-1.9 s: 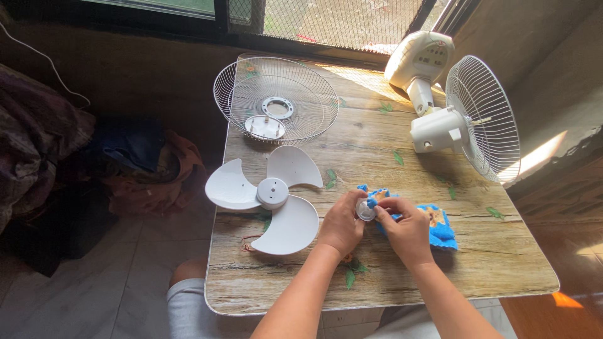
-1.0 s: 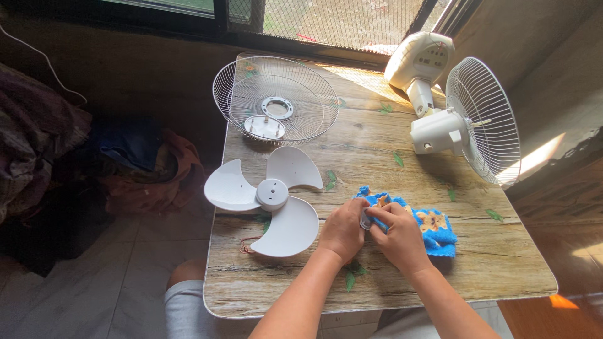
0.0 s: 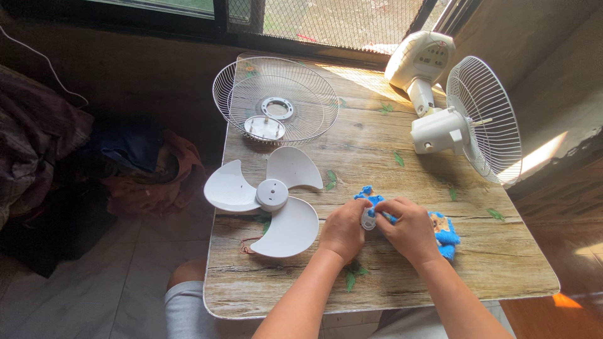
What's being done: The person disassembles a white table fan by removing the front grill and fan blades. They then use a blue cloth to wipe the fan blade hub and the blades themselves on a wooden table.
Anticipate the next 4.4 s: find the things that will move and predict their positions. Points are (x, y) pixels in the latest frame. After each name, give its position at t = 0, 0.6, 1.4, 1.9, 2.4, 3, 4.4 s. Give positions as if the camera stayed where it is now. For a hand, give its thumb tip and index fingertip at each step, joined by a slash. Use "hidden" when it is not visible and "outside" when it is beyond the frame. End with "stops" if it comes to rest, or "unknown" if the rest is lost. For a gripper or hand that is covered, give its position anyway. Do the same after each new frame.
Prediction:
blue patterned cloth: (434, 227) (421, 225) (395, 214) (392, 211) (385, 218) (389, 218) (388, 211)
left hand: (360, 222)/(369, 205) (360, 223)/(369, 206) (372, 224)/(365, 197) (373, 228)/(372, 201) (366, 231)/(370, 214) (380, 227)/(370, 216) (372, 221)/(379, 208)
right hand: (376, 216)/(376, 209) (371, 220)/(373, 212) (412, 195)/(411, 195) (411, 191)/(408, 189) (398, 200)/(386, 187) (399, 208)/(387, 191) (400, 207)/(393, 199)

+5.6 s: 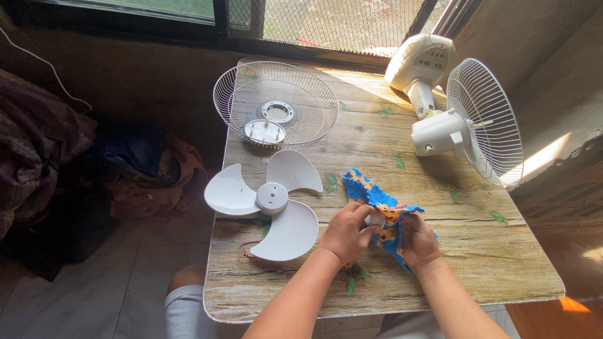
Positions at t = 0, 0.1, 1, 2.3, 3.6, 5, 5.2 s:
left hand: (377, 230)/(375, 215) (381, 228)/(370, 217) (381, 236)/(377, 219) (370, 218)/(374, 205) (357, 221)/(368, 199) (368, 227)/(364, 206) (371, 228)/(363, 206)
right hand: (406, 211)/(399, 206) (406, 212)/(397, 208) (411, 213)/(402, 213) (407, 202)/(390, 196) (412, 204)/(394, 197) (411, 206)/(407, 200) (417, 202)/(409, 198)

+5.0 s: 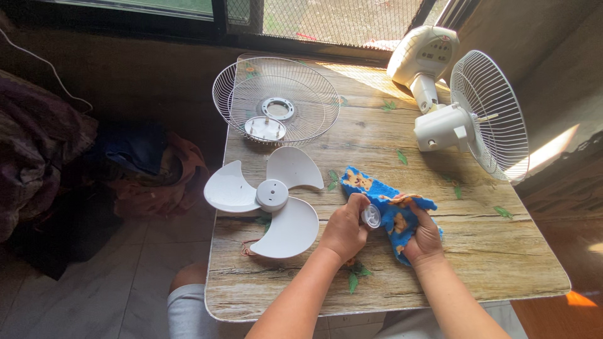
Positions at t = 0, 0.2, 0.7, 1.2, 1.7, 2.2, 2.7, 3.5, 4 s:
blue patterned cloth: (396, 211) (398, 212) (395, 212) (417, 220) (418, 221) (422, 220) (419, 214) (421, 216) (424, 218)
right hand: (413, 203)/(409, 197) (419, 199)/(411, 195) (406, 205)/(401, 203) (378, 216)/(379, 209) (381, 222)/(375, 214) (383, 215)/(380, 210) (379, 217)/(377, 213) (385, 213)/(388, 214) (379, 218)/(383, 216)

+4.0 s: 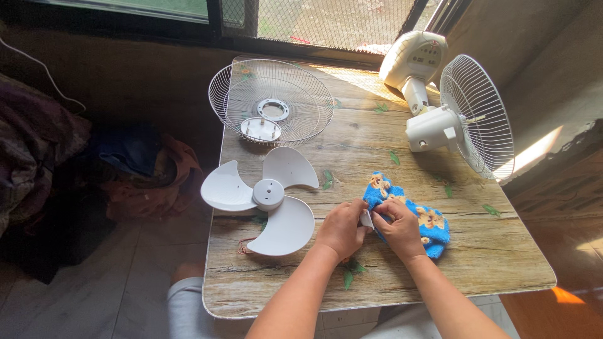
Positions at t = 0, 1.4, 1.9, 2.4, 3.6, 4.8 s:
left hand: (367, 229)/(364, 208) (370, 222)/(367, 208) (364, 220)/(363, 209) (362, 219)/(360, 208) (365, 211)/(362, 205) (355, 218)/(359, 205)

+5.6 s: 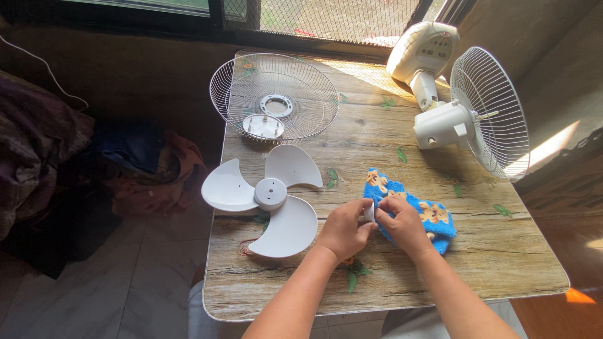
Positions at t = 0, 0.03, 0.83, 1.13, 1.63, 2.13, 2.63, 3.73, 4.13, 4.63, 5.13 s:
left hand: (373, 227)/(371, 202) (374, 227)/(371, 202) (370, 227)/(366, 197) (367, 227)/(371, 199) (368, 229)/(369, 202) (370, 230)/(372, 203) (368, 230)/(371, 200) (379, 238)/(372, 205) stops
right hand: (375, 212)/(378, 210) (376, 213)/(377, 210) (376, 214)/(376, 210) (372, 217)/(374, 215) (372, 215)/(375, 215) (374, 215)/(378, 213) (381, 213)/(381, 214) (385, 209)/(381, 211) (377, 223)/(374, 223) (378, 219)/(378, 219) (388, 219)/(387, 220)

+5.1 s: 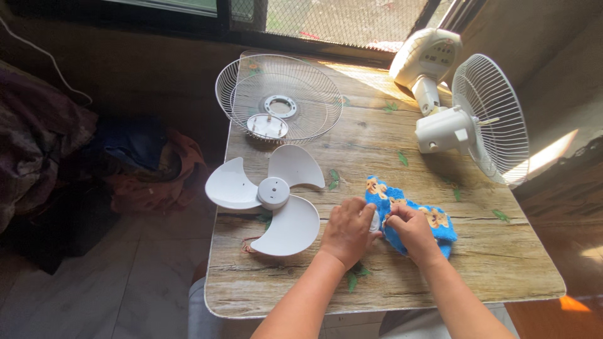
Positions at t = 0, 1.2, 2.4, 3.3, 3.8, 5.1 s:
small round white blade cap: (375, 222) (359, 175) stops
blue patterned cloth: (420, 216) (395, 214) (399, 218) (427, 248) (431, 246) (421, 241)
white three-blade fan rotor: (273, 192) (273, 196) (317, 208) (338, 212) (319, 215) (335, 244)
left hand: (379, 236)/(372, 208) (284, 206)/(269, 186) (301, 205)/(318, 199) (306, 207)/(301, 200) (258, 187)/(263, 187) (361, 244)/(335, 204)
right hand: (388, 219)/(387, 219) (400, 216)/(399, 212) (409, 218)/(407, 213) (380, 246)/(382, 238) (384, 242)/(386, 235) (361, 236)/(363, 231)

